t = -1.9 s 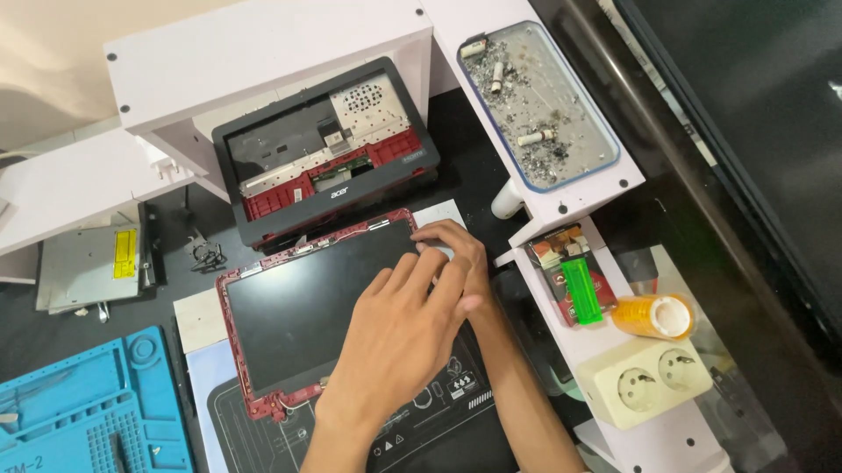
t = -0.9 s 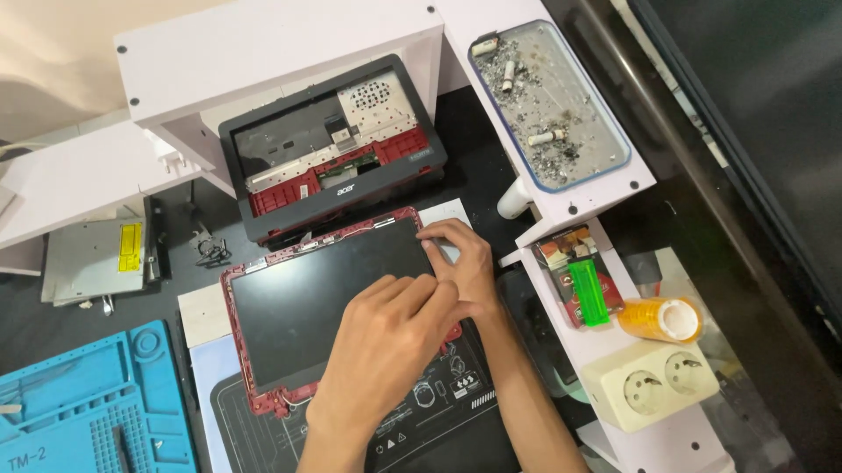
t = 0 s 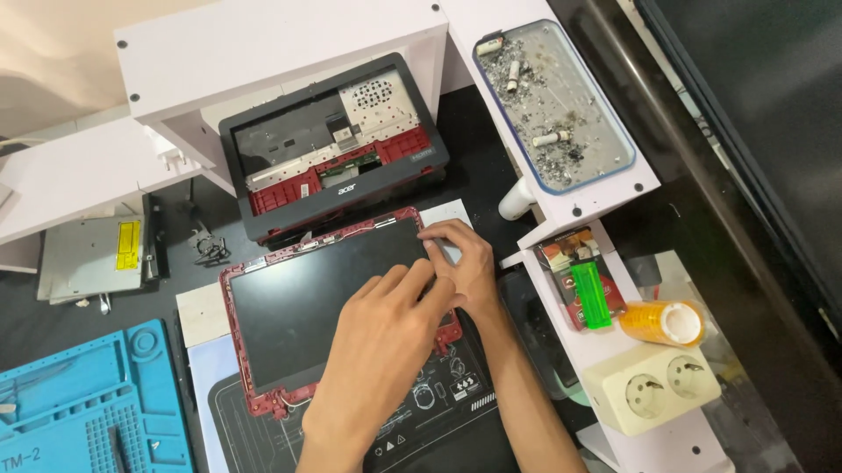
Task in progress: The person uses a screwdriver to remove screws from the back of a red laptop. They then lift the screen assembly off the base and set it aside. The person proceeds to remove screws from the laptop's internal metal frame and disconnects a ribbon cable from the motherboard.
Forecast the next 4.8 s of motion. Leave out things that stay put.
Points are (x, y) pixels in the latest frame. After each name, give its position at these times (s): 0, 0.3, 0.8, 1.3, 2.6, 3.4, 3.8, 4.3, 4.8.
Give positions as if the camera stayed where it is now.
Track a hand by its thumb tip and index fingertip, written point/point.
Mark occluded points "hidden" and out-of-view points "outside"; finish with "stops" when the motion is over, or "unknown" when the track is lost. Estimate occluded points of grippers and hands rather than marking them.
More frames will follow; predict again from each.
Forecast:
black-handled screwdriver: hidden hidden hidden hidden hidden (386, 298) (315, 282) (321, 281) (346, 271)
left hand: (444, 312)/(442, 293) (407, 331)/(424, 301) (414, 326)/(424, 295) (417, 336)/(436, 296) (405, 335)/(414, 314) (386, 310)/(361, 311) (310, 286)/(296, 281) (321, 278)/(306, 277) (354, 269)/(333, 278)
right hand: (429, 239)/(425, 230) (429, 237)/(423, 229) (429, 240)/(423, 232) (429, 240)/(424, 231) (428, 241)/(423, 233) (438, 237)/(429, 231) (406, 280)/(399, 265) (401, 281)/(395, 269) (403, 273)/(390, 255)

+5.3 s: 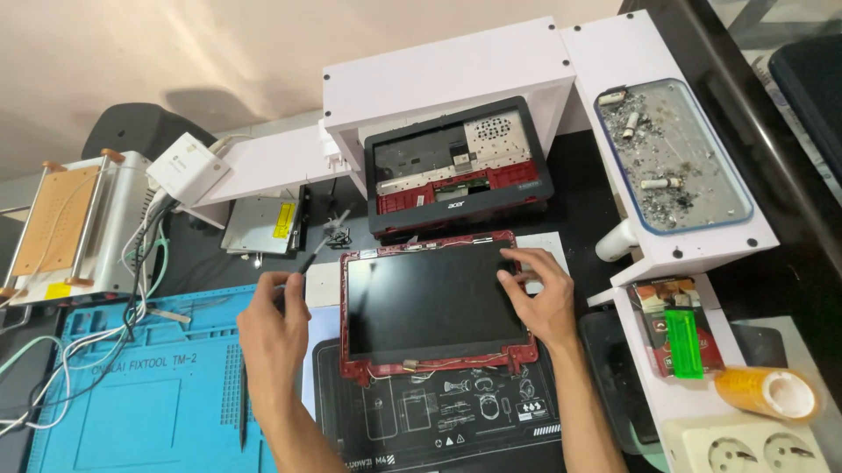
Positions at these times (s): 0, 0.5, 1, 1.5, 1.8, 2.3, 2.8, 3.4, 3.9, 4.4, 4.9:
black-handled screwdriver: (303, 268) (305, 294) (307, 285) stops
black LCD screen panel: (434, 301) (434, 301) (434, 301) (434, 301) (434, 301) (434, 301) (428, 290) (421, 287) (416, 283) (419, 293) (461, 226)
left hand: (304, 277)/(301, 287) (309, 312)/(300, 315) (329, 390)/(308, 385) (330, 384)/(312, 367) (332, 377)/(319, 362) (349, 359)/(332, 342) (361, 326)/(345, 311) (345, 305)/(331, 289) (330, 301)/(330, 290) (323, 310)/(325, 298) (367, 248)/(359, 231)
right hand: (501, 272)/(504, 249) (503, 273)/(505, 251) (501, 272)/(501, 253) (508, 273)/(505, 253) (515, 274)/(507, 254) (517, 272)/(509, 252) (512, 277)/(506, 250) (501, 288)/(505, 251) (524, 278)/(519, 252) (520, 278)/(516, 267) (558, 262)/(562, 220)

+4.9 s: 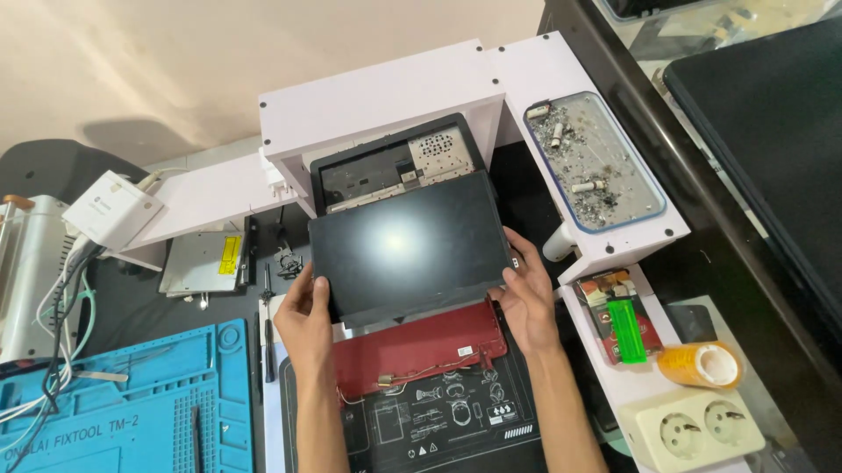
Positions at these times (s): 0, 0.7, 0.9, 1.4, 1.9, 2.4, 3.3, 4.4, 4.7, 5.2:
black LCD screen panel: (410, 250) (393, 187) stops
thin display cable with connectors: (445, 368) (445, 368) (445, 368) (445, 368) (445, 368) (441, 373) (434, 383) (418, 384) (422, 381) (433, 385)
left hand: (319, 280)/(309, 264) (330, 235)/(307, 214) (335, 229)/(310, 209) (363, 242)/(321, 213) (377, 263)/(366, 249) (471, 395)/(457, 381) (414, 365)/(428, 357) (376, 400)/(375, 391) (394, 387)/(393, 384) (425, 376)/(428, 376)
right hand: (504, 275)/(504, 236) (462, 207)/(475, 175) (459, 198)/(473, 171) (454, 199)/(472, 177) (457, 230)/(460, 215) (471, 302)/(458, 294) (472, 379)/(464, 368) (459, 385)/(461, 371) stops

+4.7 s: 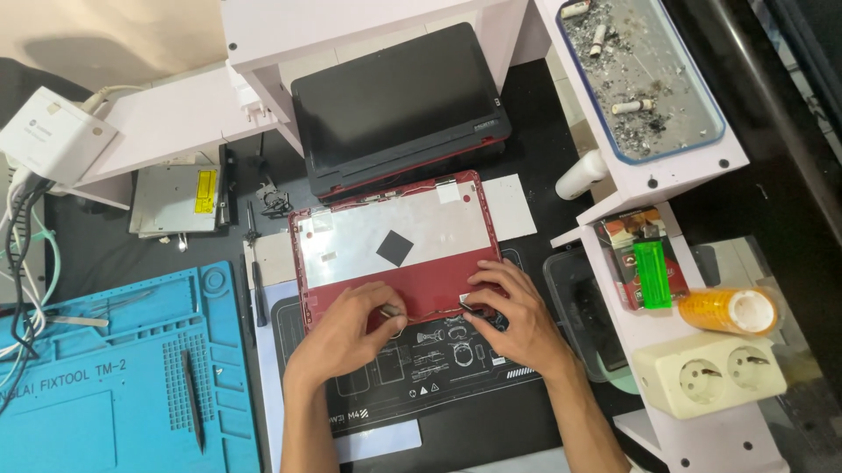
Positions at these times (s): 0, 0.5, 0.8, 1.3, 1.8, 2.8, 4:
thin display cable with connectors: (432, 317) (442, 320) (452, 319) (464, 299) (477, 270) (474, 264) (473, 308)
left hand: (402, 323)/(402, 320) (436, 312)/(439, 312) (446, 308)/(449, 309) (458, 305)/(459, 295) (478, 266)/(472, 266) (471, 254)/(473, 261) (476, 266)/(471, 261)
right hand: (469, 319)/(469, 303) (473, 316)/(473, 301) (476, 318)/(480, 297) (494, 315)/(483, 283) (495, 304)/(496, 271) (491, 292)/(494, 254) (500, 279)/(506, 243)

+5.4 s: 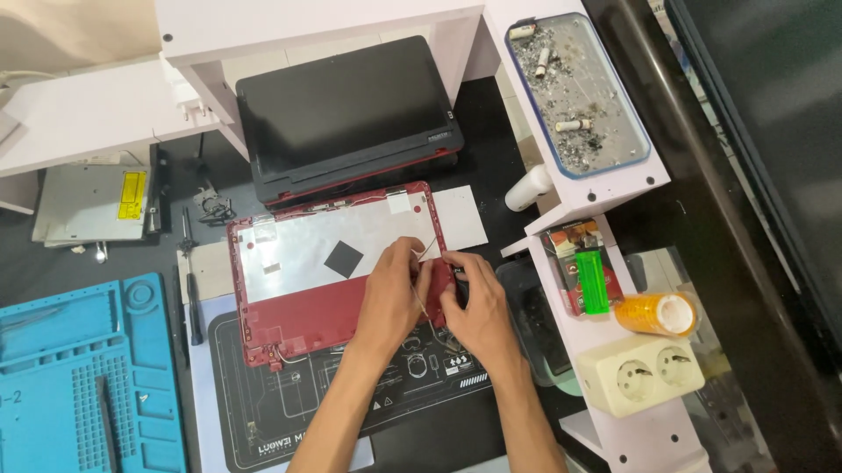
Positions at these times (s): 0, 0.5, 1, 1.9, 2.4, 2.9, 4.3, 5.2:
thin display cable with connectors: (418, 286) (421, 280) (410, 273) (403, 269) (399, 270) (378, 264) (409, 285) (367, 276)
left hand: (429, 261)/(417, 253) (420, 235)/(415, 235) (417, 225)/(413, 220) (408, 222)/(405, 224) (407, 220)/(407, 224) (377, 212)/(381, 218) (427, 275)/(423, 264) (320, 312)/(342, 258)
right hand: (447, 286)/(447, 253) (437, 239)/(443, 227) (436, 237)/(434, 217) (438, 238)/(434, 213) (439, 240)/(435, 215) (437, 237)/(432, 214) (419, 257)/(405, 225) (428, 227)/(423, 219)

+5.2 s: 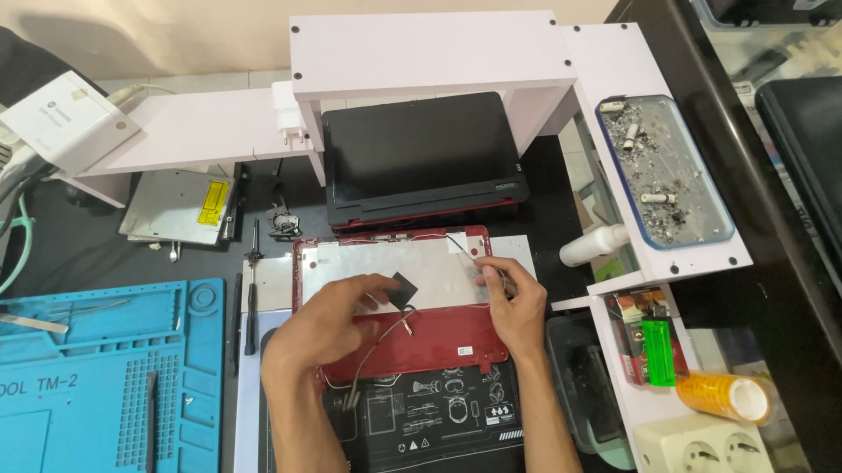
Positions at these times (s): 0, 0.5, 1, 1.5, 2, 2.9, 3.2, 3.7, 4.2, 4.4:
thin display cable with connectors: (421, 309) (438, 309) (447, 301) (450, 300) (453, 296) (457, 297) (454, 293) (461, 310) (436, 315) (434, 315)
left hand: (374, 338)/(401, 287) (411, 264)/(412, 241) (411, 260)/(411, 238) (409, 259)/(411, 239) (412, 257)/(413, 239) (422, 272)/(420, 239) (420, 274)/(418, 240) (421, 271)/(435, 236) stops
right hand: (485, 269)/(480, 261) (507, 266)/(488, 254) (471, 244)/(479, 227) (493, 238)/(484, 232) (483, 239)/(481, 235) (464, 224)/(456, 219) (463, 218)/(457, 212) (472, 239)/(464, 234) (456, 236)/(458, 238) (453, 234)/(453, 235)

